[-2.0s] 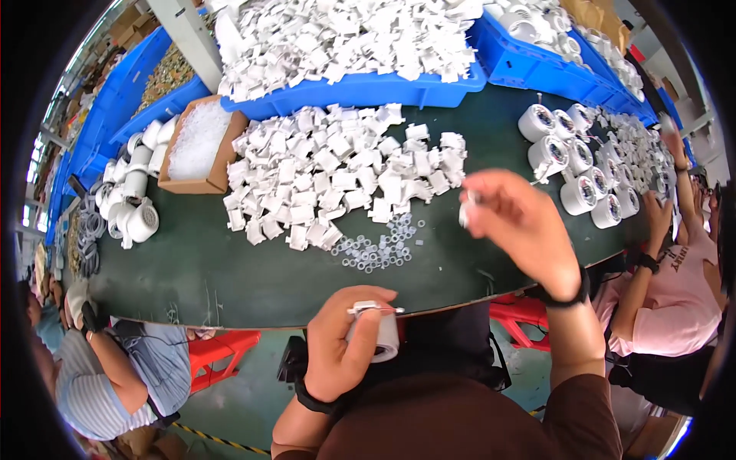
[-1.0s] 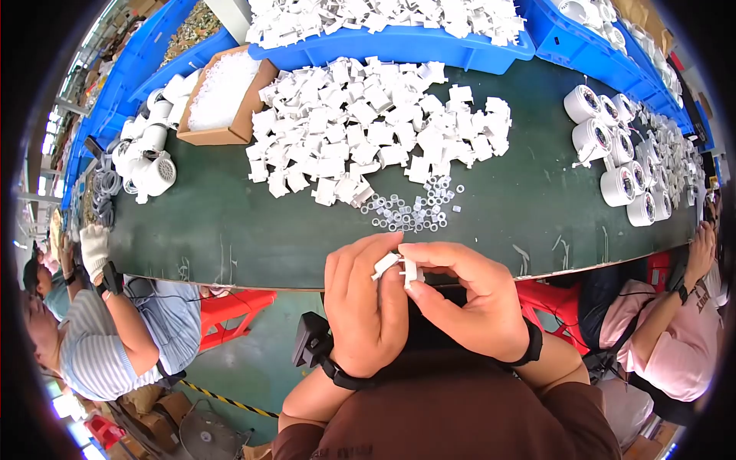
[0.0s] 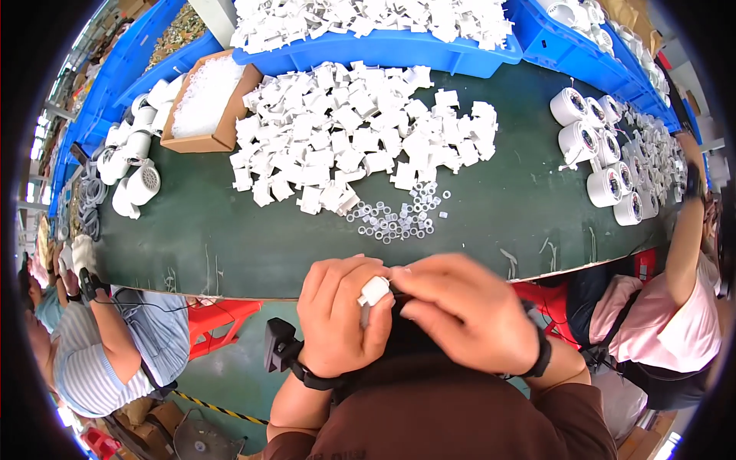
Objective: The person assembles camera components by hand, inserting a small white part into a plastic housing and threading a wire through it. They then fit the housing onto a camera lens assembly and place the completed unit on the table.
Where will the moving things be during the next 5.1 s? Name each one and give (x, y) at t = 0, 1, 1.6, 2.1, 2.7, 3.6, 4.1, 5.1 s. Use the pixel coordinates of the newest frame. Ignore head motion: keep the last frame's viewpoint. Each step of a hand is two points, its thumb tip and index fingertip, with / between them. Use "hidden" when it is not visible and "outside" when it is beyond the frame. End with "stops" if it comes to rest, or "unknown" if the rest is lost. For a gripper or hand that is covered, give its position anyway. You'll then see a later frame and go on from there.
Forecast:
white cylindrical camera housing: (373, 301) (385, 293) (399, 289) (399, 293) (392, 298) (155, 158) stops
white cylindrical camera housing: (577, 141) (577, 141) (577, 141) (577, 141) (577, 141) (578, 159) (411, 295) (380, 298)
small white plastic clip: (375, 291) (399, 277) (410, 275) (409, 281) (407, 278) hidden hidden hidden
small white plastic clip: hidden (452, 219) (473, 213) (487, 210) stops
left hand: (387, 294)/(377, 268) (399, 285)/(392, 263) (405, 281)/(406, 259) (406, 288)/(407, 264) (408, 282)/(402, 273) (343, 280)/(337, 247) (425, 321)/(410, 255) (386, 285)/(384, 266)
right hand: (421, 304)/(405, 282) (457, 230)/(443, 204) (456, 222)/(452, 214) (429, 283)/(416, 274) (423, 277)/(417, 264) (559, 173)/(585, 143) (452, 310)/(446, 264) (416, 282)/(414, 272)

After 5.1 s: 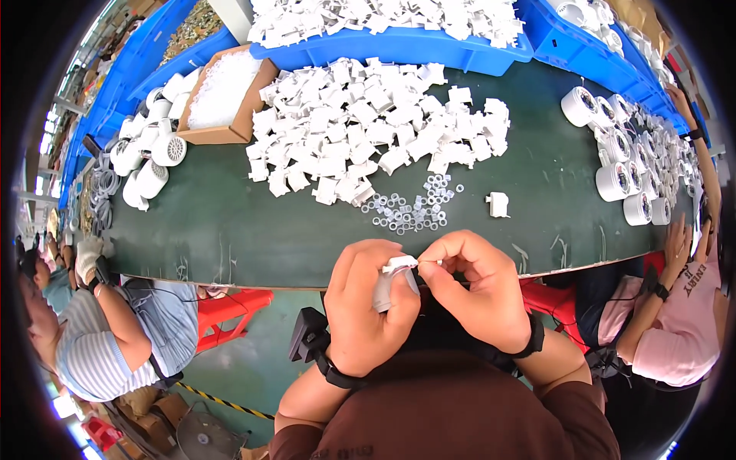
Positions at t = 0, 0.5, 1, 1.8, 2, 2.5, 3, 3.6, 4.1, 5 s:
white cylindrical camera housing: (391, 287) (398, 293) (377, 286) (390, 275) (404, 276) (397, 279) (402, 285) (396, 291) (394, 291) (174, 157)
white cylindrical camera housing: (578, 106) (578, 106) (578, 106) (578, 106) (578, 106) (578, 106) (578, 106) (578, 106) (578, 106) (555, 134)
small white plastic clip: (498, 205) (496, 204) (450, 268) (411, 274) (405, 268) (405, 269) (417, 270) (407, 278) (413, 273) hidden
left hand: (397, 276)/(396, 257) (415, 278)/(407, 267) (393, 269)/(388, 252) (395, 282)/(397, 240) (403, 292)/(403, 245) (407, 279)/(403, 249) (414, 280)/(413, 259) (408, 284)/(406, 265) (407, 282)/(407, 271) (325, 262)/(305, 220)
right hand: (427, 274)/(425, 264) (497, 213)/(502, 199) (453, 284)/(444, 237) (415, 296)/(404, 249) (408, 289)/(408, 249) (460, 249)/(451, 223) (468, 219)/(463, 209) (422, 278)/(417, 266) (425, 266)/(415, 258) (556, 128)/(561, 106)

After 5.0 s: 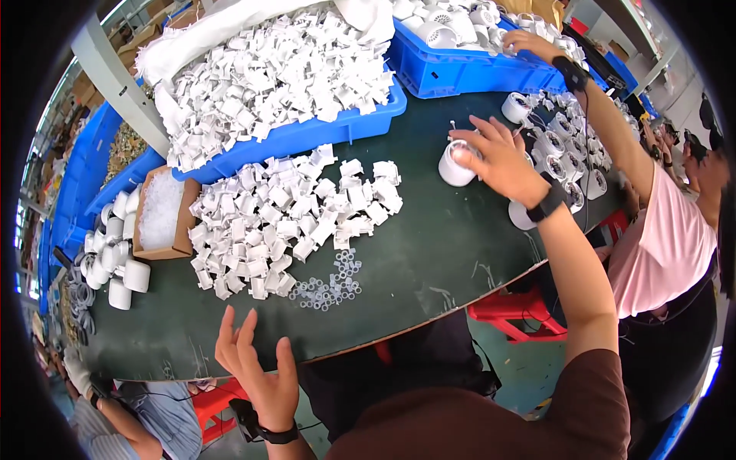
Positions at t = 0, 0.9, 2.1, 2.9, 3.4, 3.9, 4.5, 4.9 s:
white cylindrical camera housing: (524, 214) (421, 312) (337, 354) (334, 359) (344, 368) (325, 358) (334, 344) (329, 358)
small white plastic clip: hidden hidden hidden (362, 261) (360, 324) (348, 340) (338, 336) (341, 344)
left hand: (278, 343)/(251, 314) (357, 365)/(347, 330) (340, 340)/(338, 330) (341, 339)/(341, 331) (358, 351)/(361, 342) (336, 342)/(328, 318) (347, 353)/(333, 320) (345, 348)/(334, 329)
right hand: (455, 159)/(458, 133) (413, 356)/(409, 269) (359, 335)/(353, 330) (376, 270)/(359, 248) (376, 332)/(348, 309) (360, 358)/(342, 325) (348, 353)/(341, 328) (390, 290)/(378, 283)

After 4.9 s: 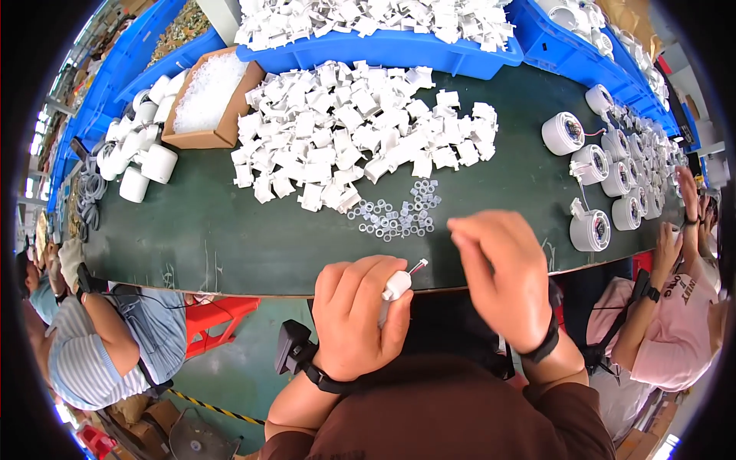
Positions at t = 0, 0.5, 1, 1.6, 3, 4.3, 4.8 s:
white cylindrical camera housing: (391, 299) (391, 297) (403, 299) (402, 301) (149, 210) stops
white cylindrical camera housing: (590, 230) (590, 230) (590, 230) (590, 230) (540, 248) (390, 303) (392, 301)
small white plastic clip: (398, 284) (403, 281) (413, 287) (409, 288) hidden hidden hidden
left hand: (401, 291)/(396, 265) (402, 287)/(398, 265) (407, 296)/(412, 270) (407, 296)/(410, 277) (367, 297)/(377, 277) (402, 287)/(400, 273) (400, 284)/(401, 274)
right hand: (469, 237)/(462, 226) (458, 203)/(459, 193) (433, 292)/(428, 282) (420, 295)/(424, 285) (536, 262)/(556, 223) (431, 284)/(427, 272) (465, 159)/(463, 144)

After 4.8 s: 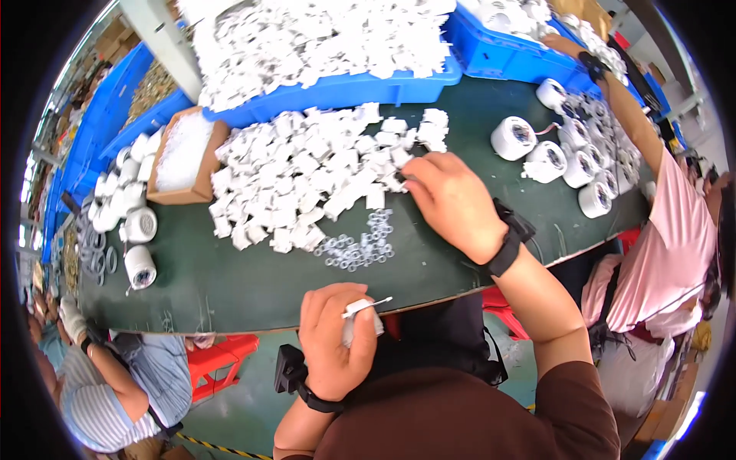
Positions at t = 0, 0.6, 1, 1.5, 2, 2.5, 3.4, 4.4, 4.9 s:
white cylindrical camera housing: (360, 325) (367, 352) (359, 354) (345, 331) (338, 315) (348, 309) (352, 319) (361, 324) (353, 323)
small white plastic clip: (406, 181) (402, 220) (397, 258) (391, 309) (359, 307) (347, 300) (366, 300) (368, 310) (368, 304)
left hand: (366, 310)/(365, 300) (338, 329)/(364, 333) (324, 337)/(348, 339) (322, 317)/(333, 307) (342, 311)/(341, 277) (348, 320)/(344, 283) (368, 306)/(356, 291) (373, 316)/(366, 299) (368, 308)/(357, 303)
right hand: (414, 184)/(409, 171) (396, 316)/(375, 324) (393, 332)/(377, 319) (396, 326)/(379, 288) (370, 324)/(353, 290) (360, 317)/(350, 288) (401, 208)/(395, 203) (379, 310)/(372, 299) (378, 299)/(368, 292)

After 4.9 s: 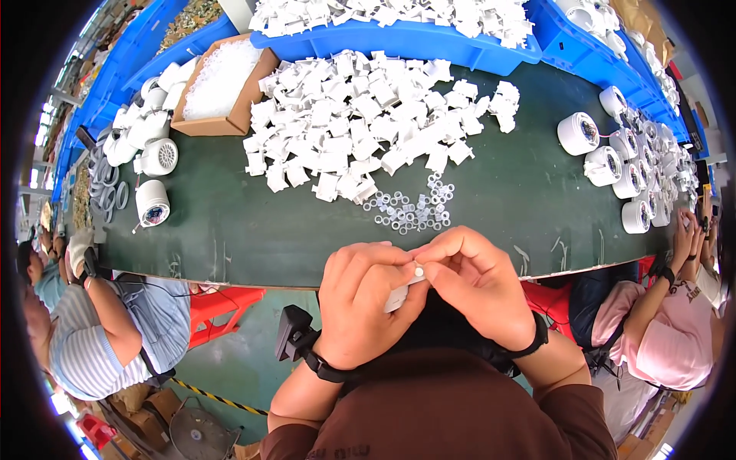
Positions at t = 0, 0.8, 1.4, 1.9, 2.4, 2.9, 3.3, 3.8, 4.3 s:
white cylindrical camera housing: (399, 293) (151, 206) stops
white cylindrical camera housing: (578, 133) (578, 135) (409, 286) (407, 293) (411, 294) (410, 293) (395, 284) (385, 281) (409, 294)
heap of white plastic clips: (397, 109) (397, 109) (397, 109) (397, 109) (397, 109) (403, 104) (447, 115) (519, 153) (517, 148)
left hand: (412, 277)/(407, 271) (299, 257)/(278, 221) (423, 303)/(414, 247) (411, 285)/(415, 261) (420, 283)/(419, 266) (421, 279)/(423, 264) (396, 263)/(400, 256) (380, 256)/(390, 254) (410, 274)/(416, 269)
right hand: (428, 270)/(420, 261) (560, 152)/(592, 116) (441, 320)/(449, 284) (441, 291)/(440, 282) (445, 279)/(445, 265) (372, 163)/(347, 111) (398, 121)/(383, 90) (497, 167)/(495, 132) (492, 232)/(478, 200)

